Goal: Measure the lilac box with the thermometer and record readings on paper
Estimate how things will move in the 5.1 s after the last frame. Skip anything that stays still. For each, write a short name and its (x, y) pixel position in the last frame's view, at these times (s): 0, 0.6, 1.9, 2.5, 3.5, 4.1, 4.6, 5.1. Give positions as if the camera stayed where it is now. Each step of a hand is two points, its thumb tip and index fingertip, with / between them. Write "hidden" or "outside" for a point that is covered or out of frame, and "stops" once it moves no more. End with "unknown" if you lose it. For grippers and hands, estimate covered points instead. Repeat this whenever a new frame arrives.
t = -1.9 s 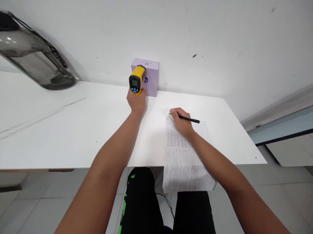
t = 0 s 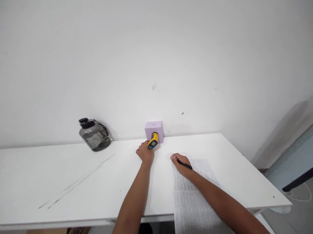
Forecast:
yellow infrared thermometer: (153, 140) (149, 138) hidden (142, 137) (142, 136) (148, 141) stops
right hand: (172, 157)/(171, 159) (175, 157)/(174, 157) (172, 161)/(179, 167) stops

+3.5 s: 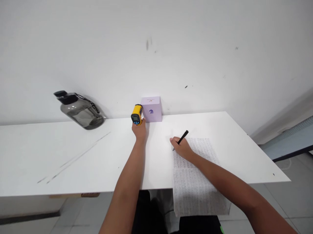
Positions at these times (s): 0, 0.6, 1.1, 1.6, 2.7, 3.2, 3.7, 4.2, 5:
yellow infrared thermometer: (137, 114) (145, 119) (146, 119) (147, 119) (138, 115) (139, 115) (139, 115) (139, 114) (148, 116)
left hand: (144, 118)/(141, 118) (141, 125)/(141, 120) (141, 124)/(142, 118) (142, 125)/(143, 119) (145, 119)/(135, 118) (145, 119)/(140, 117) unknown

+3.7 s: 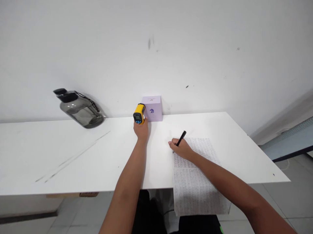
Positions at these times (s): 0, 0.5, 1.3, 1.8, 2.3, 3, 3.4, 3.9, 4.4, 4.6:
yellow infrared thermometer: (139, 114) (139, 114) (148, 115) (151, 117) (151, 118) (137, 114) (139, 114) (141, 114) (144, 114) (146, 114)

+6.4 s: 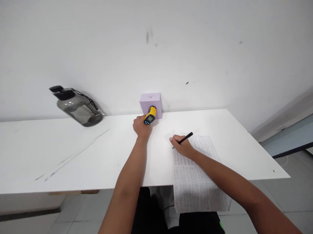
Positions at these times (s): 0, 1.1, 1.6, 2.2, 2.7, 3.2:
yellow infrared thermometer: (150, 116) (136, 112) stops
left hand: (147, 121)/(147, 116) (144, 116)/(140, 115) stops
right hand: (170, 138)/(179, 145) (167, 141)/(174, 152) (166, 142)/(176, 151) (167, 143)/(177, 150) (167, 142)/(177, 149) (167, 142)/(176, 151)

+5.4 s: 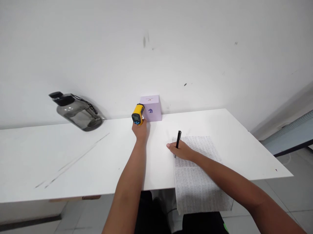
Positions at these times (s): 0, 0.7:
yellow infrared thermometer: (138, 114) (149, 118)

